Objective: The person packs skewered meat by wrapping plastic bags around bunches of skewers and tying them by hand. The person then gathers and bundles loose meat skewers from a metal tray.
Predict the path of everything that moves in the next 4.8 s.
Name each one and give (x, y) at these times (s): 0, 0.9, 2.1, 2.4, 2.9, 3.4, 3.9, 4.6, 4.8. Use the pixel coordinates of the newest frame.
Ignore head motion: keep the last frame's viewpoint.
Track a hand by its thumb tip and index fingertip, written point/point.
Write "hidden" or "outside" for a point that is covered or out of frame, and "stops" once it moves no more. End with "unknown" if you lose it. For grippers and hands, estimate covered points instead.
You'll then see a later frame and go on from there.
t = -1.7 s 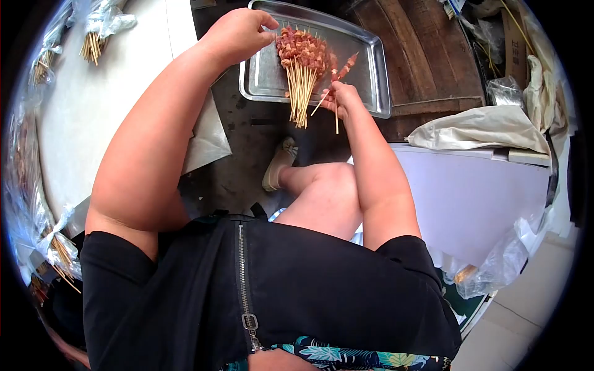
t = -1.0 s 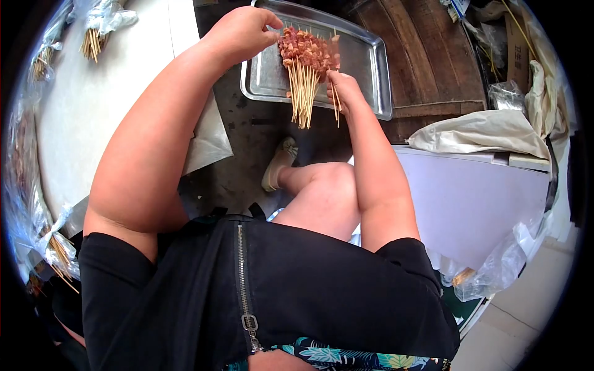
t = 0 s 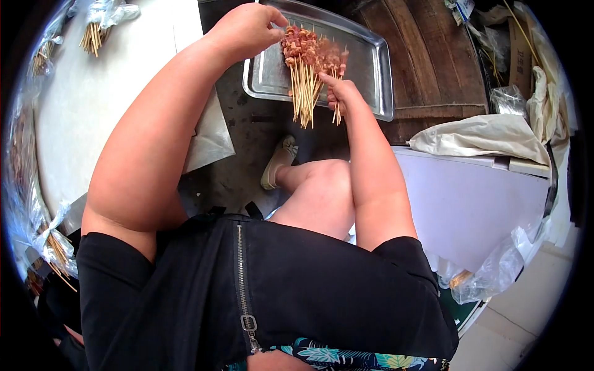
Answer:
bunch of raw meat skewers: (316, 65) (317, 67) (321, 66) (321, 66) (322, 64) (323, 63) (329, 61) (321, 60) (322, 60)
right hand: (320, 73)/(329, 83) (327, 84)/(327, 87) (316, 83)/(319, 85) (320, 82)/(323, 85) (315, 73)/(317, 79) (318, 73)/(316, 75) (322, 72)/(321, 74) (315, 84)/(318, 86) (316, 83)/(320, 86)

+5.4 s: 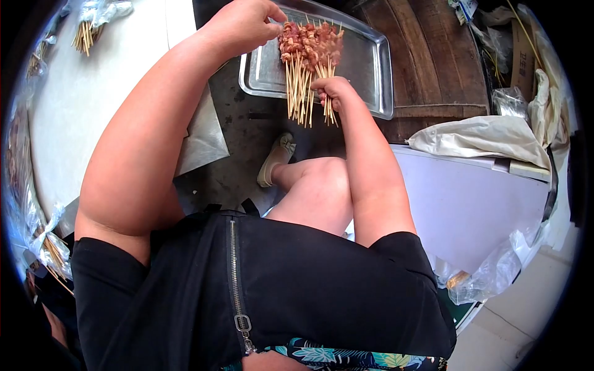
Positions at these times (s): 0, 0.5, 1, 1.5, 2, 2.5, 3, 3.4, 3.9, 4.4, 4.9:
right hand: (311, 81)/(317, 84) (314, 75)/(317, 80) (314, 75)/(320, 79) (307, 83)/(313, 86) (304, 67)/(313, 73) (302, 72)/(304, 76) (303, 67)/(309, 74) (299, 72)/(305, 74) (298, 73)/(304, 74) (308, 67)/(308, 71) (299, 74)/(300, 74)

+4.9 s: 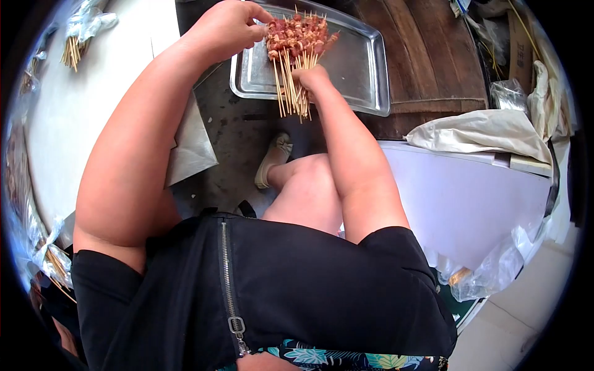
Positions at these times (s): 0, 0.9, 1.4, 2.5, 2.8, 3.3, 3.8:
right hand: (292, 74)/(293, 73) (293, 77)/(298, 73) (299, 70)/(304, 72) stops

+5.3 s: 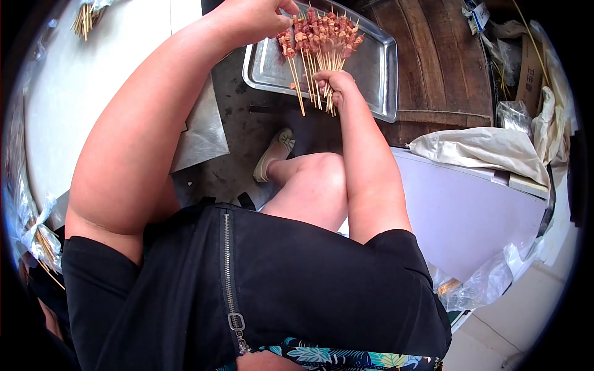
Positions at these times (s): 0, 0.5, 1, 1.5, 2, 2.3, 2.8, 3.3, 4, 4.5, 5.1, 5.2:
bunch of raw meat skewers: (325, 51) (325, 51) (324, 51) (324, 52) (324, 52) (325, 52) (329, 42) (308, 42) (310, 45) (334, 40) (380, 45) (369, 51)
right hand: (315, 74)/(319, 74) (315, 74)/(318, 73) (315, 74)/(318, 74) (315, 74)/(317, 74) (313, 72)/(316, 73) (320, 60)/(317, 67) (321, 65)/(329, 69) (315, 70)/(335, 51) (308, 83)/(334, 54) (344, 77)/(352, 69) (404, 33)/(407, 35) (396, 37)/(400, 38)

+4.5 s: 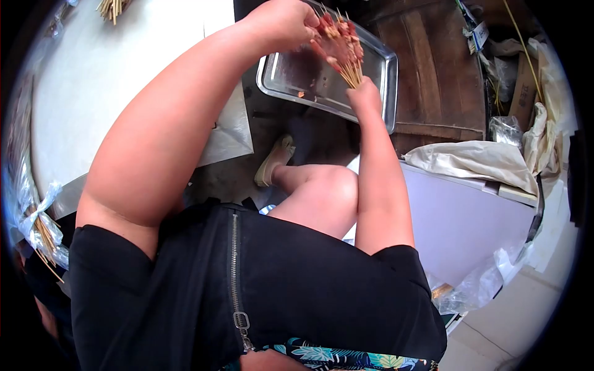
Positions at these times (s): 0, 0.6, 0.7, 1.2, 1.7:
bunch of raw meat skewers: (343, 54) (386, 62) (375, 67) (388, 57) (372, 57)
left hand: (311, 32)/(312, 24) (303, 24)/(304, 14) stops
right hand: (350, 89)/(357, 83) (409, 53)/(411, 54) (401, 55)/(404, 56) (415, 52)/(416, 53) (403, 56)/(403, 56)

